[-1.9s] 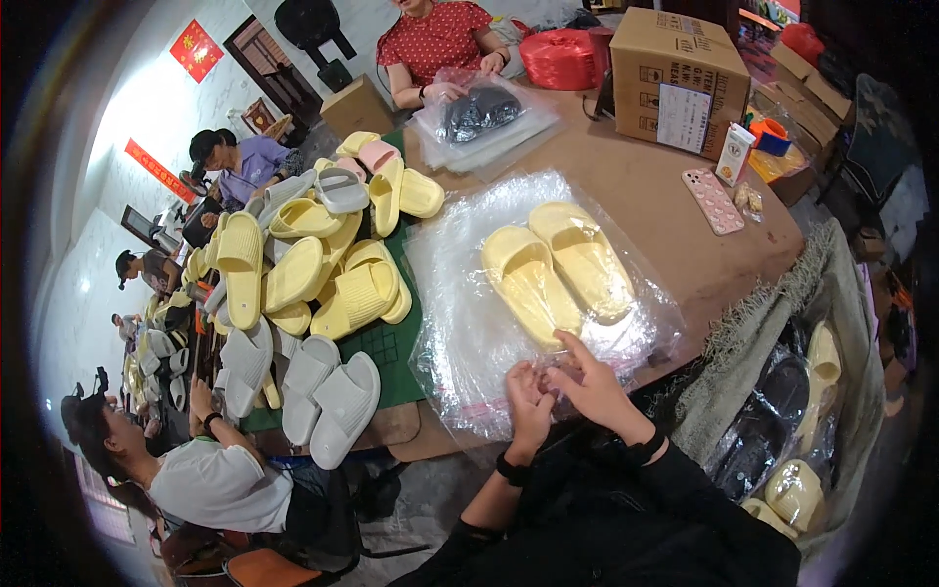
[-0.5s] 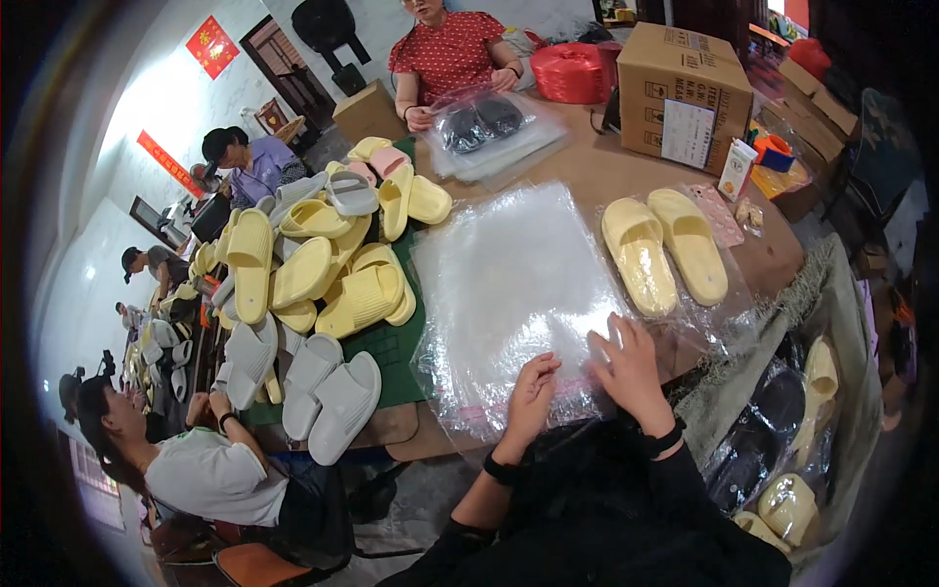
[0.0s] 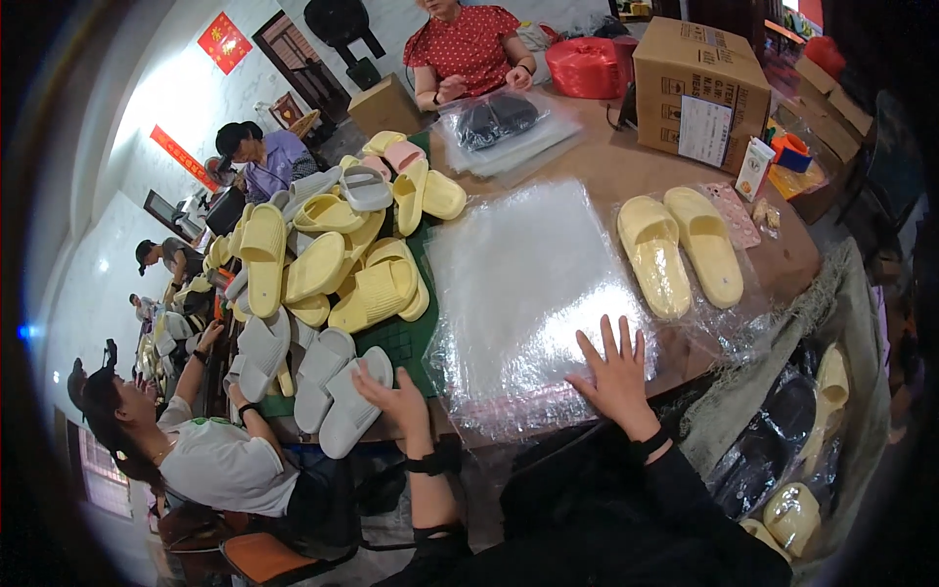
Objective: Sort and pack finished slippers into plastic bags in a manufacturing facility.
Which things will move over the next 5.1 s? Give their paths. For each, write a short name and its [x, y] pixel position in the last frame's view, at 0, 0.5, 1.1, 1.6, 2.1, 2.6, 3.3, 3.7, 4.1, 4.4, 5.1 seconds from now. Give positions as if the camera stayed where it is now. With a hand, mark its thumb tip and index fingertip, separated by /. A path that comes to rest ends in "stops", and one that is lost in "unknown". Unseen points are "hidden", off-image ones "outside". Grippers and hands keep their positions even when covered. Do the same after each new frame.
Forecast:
grey slipper, right foot: [355, 401] [358, 398] [365, 353] [479, 316] [567, 385] [547, 371] [554, 369] [575, 310] [582, 312] stops
grey slipper, left foot: [320, 377] [321, 376] [337, 377] [437, 374] [482, 354] [478, 354] [481, 354] [508, 331] [518, 333] [529, 342] [529, 342]
left hand: [400, 371]/[366, 358] [372, 384]/[328, 392] [361, 368]/[331, 373] [466, 351]/[403, 334] [556, 385]/[500, 342] [535, 372]/[477, 349] [523, 359]/[509, 343] [539, 327]/[527, 312] [559, 339]/[546, 314] [511, 371]/[511, 358] [518, 385]/[514, 376]

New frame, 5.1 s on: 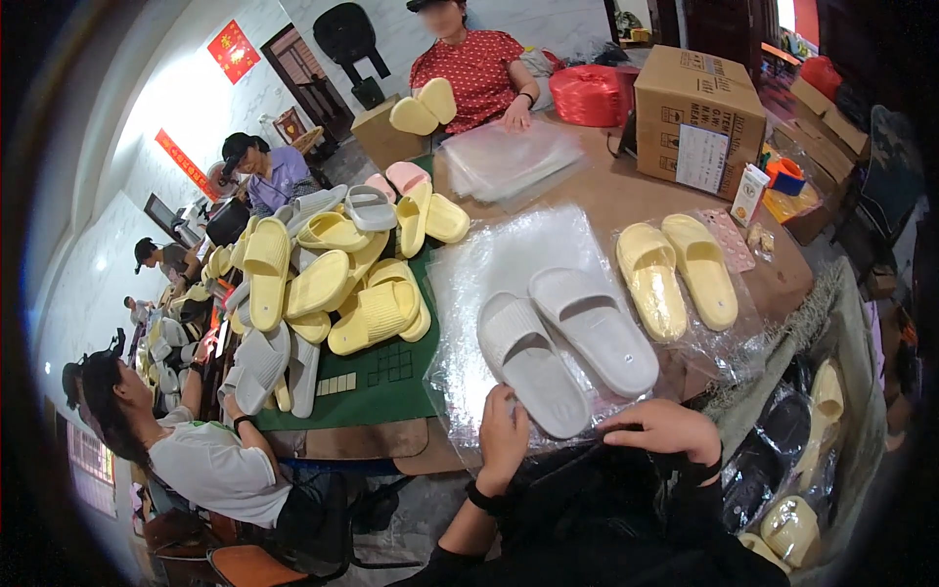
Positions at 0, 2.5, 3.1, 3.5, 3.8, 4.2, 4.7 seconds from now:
grey slipper, right foot: [593, 329] [566, 518] [568, 508] [565, 452] [576, 425] [569, 407] [560, 356]
grey slipper, left foot: [531, 364] [548, 443] [562, 433] [599, 386] [630, 367] [623, 353] [632, 327]
clear plastic bag: [525, 301] [546, 318] [544, 320] [546, 319] [544, 321] [547, 322] [569, 315]
left hand: [518, 406]/[515, 396] [503, 385]/[502, 377] [495, 384]/[491, 378] [484, 378]/[484, 364] [512, 393]/[519, 374] [541, 410]/[559, 395] [568, 454]/[591, 448]
right hand: [607, 438]/[601, 418] [615, 506]/[578, 488] [616, 505]/[578, 477] [597, 468]/[590, 434] [596, 442]/[604, 408] [582, 425]/[591, 390] [581, 394]/[595, 366]

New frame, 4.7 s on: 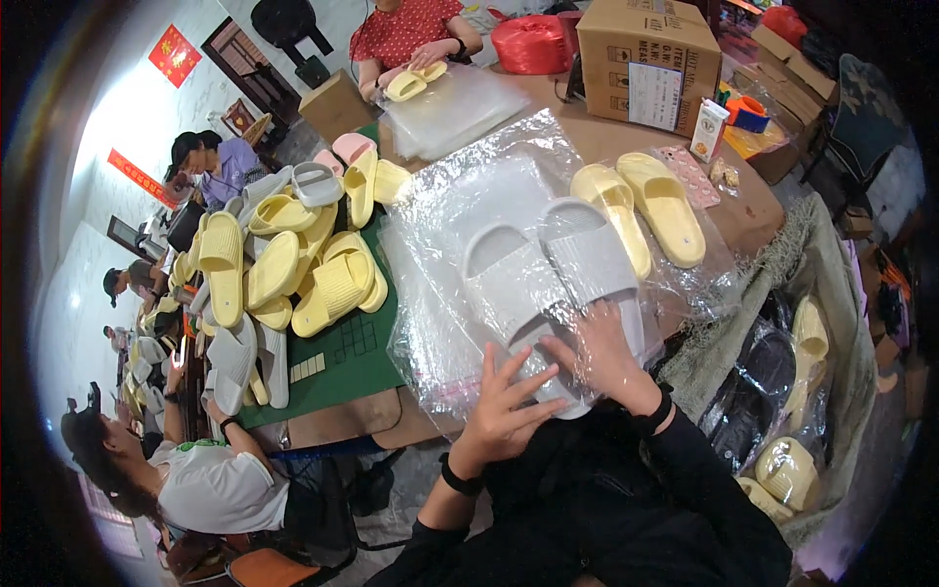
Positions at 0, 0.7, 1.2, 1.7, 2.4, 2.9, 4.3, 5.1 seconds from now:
grey slipper, right foot: [521, 308] [503, 317] [497, 308] [490, 313] [497, 307] [483, 285] [483, 285] [475, 286]
grey slipper, left foot: [594, 270] [566, 275] [557, 268] [550, 289] [540, 261] [540, 253] stops
clear plastic bag: [514, 261] [520, 282] [518, 285] [514, 286] [512, 279] stops
left hand: [541, 410]/[564, 402] [480, 345]/[494, 326] [468, 349]/[493, 335] [491, 409]/[494, 348] [543, 410]/[521, 357] [503, 373]/[487, 348] [494, 371]/[494, 352] [500, 364]/[499, 349]
right hand: [548, 345]/[560, 315] [514, 337]/[529, 293] [512, 333]/[514, 285] [561, 367]/[571, 293] [565, 341]/[566, 301] [555, 345]/[561, 332] [518, 363]/[516, 354] [552, 337]/[557, 317]

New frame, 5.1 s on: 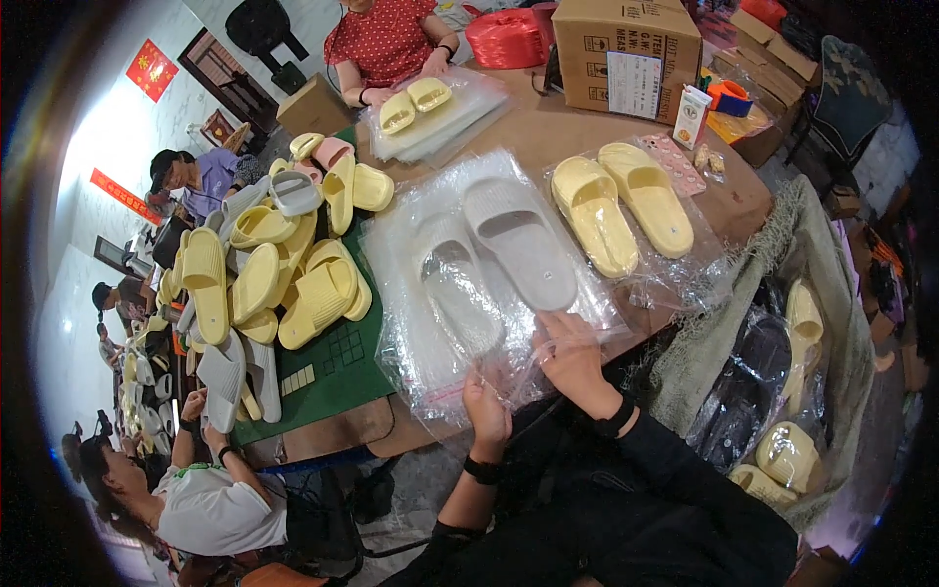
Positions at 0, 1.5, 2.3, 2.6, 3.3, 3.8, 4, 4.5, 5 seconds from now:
grey slipper, right foot: [458, 291] [461, 291] [570, 151] [577, 163] stops
grey slipper, left foot: [521, 245] [538, 272] [644, 159] [649, 152] stops
clear plastic bag: [490, 276] [499, 288] [607, 160] [617, 168] [616, 161] stops
yellow slipper, right foot: [317, 304] [317, 304] [317, 304] [317, 304] [317, 304] [341, 298] [350, 268] [291, 274] [340, 279]
yellow slipper, left foot: [349, 271] [349, 271] [349, 271] [349, 271] [349, 271] [315, 281] [290, 304] [348, 259] [432, 335]
left hand: [489, 367]/[487, 350] [487, 375]/[490, 351] [539, 373]/[517, 337] [539, 371]/[520, 336] [373, 319]/[343, 303] [340, 288]/[333, 288] [342, 276]/[335, 269] [252, 363]/[259, 298] [285, 332]/[310, 279]
right hand: [540, 336]/[544, 316] [529, 337]/[501, 301] [642, 175]/[627, 139] [640, 210]/[631, 175] [510, 356]/[503, 325] [508, 361]/[506, 324] stops

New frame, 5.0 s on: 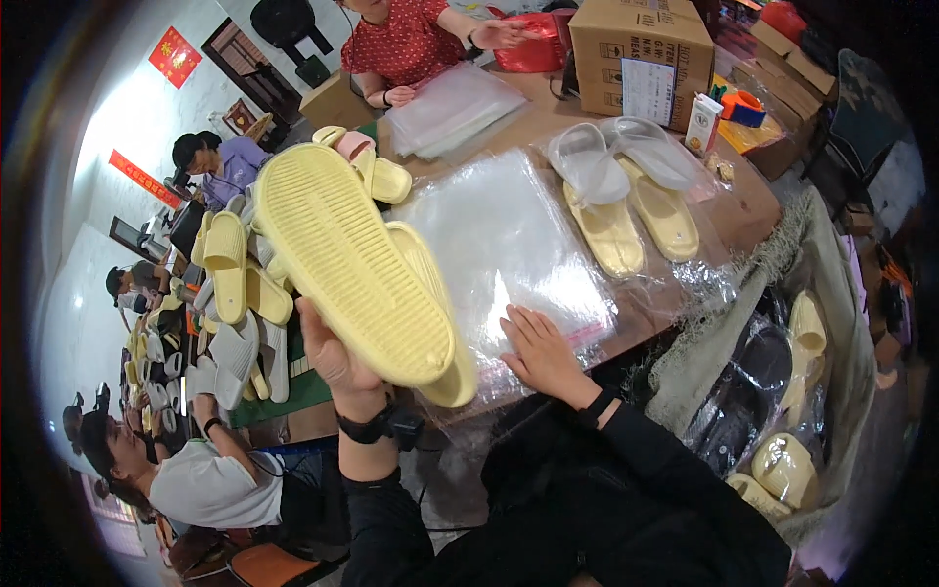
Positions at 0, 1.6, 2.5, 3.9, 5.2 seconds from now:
yellow slipper, right foot: [354, 264] [486, 222] [524, 303] [521, 337] [532, 301]
yellow slipper, left foot: [437, 323] [495, 291] [447, 283] [472, 269] [411, 278]
left hand: [299, 311]/[326, 263] [488, 230]/[490, 228] [481, 306]/[481, 294] [473, 271]/[480, 275] [379, 353]/[393, 302]
right hand: [506, 355]/[507, 320] [503, 358]/[506, 325] [528, 344]/[514, 325] [504, 353]/[505, 319] [601, 281]/[587, 259]

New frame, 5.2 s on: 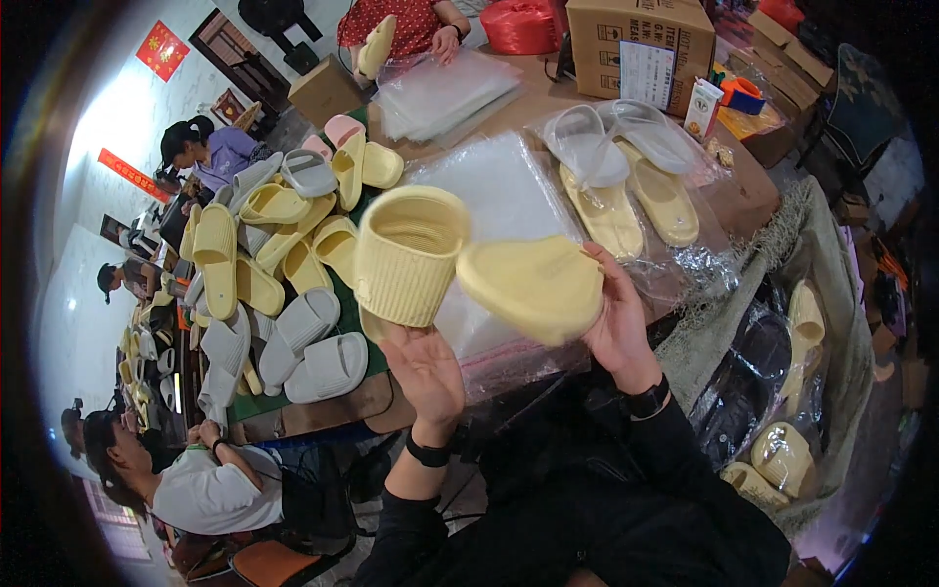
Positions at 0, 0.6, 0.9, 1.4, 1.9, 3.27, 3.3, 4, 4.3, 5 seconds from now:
yellow slipper, right foot: [531, 286] [524, 240] [532, 273] [508, 287] [489, 279] [531, 355] [532, 358] [511, 346] [506, 335] [530, 234]
yellow slipper, left foot: [406, 264] [357, 298] [363, 297] [330, 297] [338, 286] [402, 245] [401, 245] [346, 275] [333, 287] [451, 290]
left hand: [374, 342]/[388, 289] [399, 381]/[363, 319] [395, 376]/[363, 314] [369, 399]/[338, 326] [376, 420]/[345, 326] [346, 427]/[366, 311] [343, 426]/[364, 310] [351, 406]/[324, 315] [386, 410]/[327, 327] [411, 294]/[441, 267]
right hand: [602, 266]/[588, 243] [584, 288]/[562, 268] [611, 265]/[607, 234] [566, 324]/[572, 293] [549, 346]/[549, 275] [582, 411]/[518, 309] [594, 398]/[515, 313] [563, 368]/[554, 335] [577, 356]/[573, 318] [550, 260]/[550, 228]

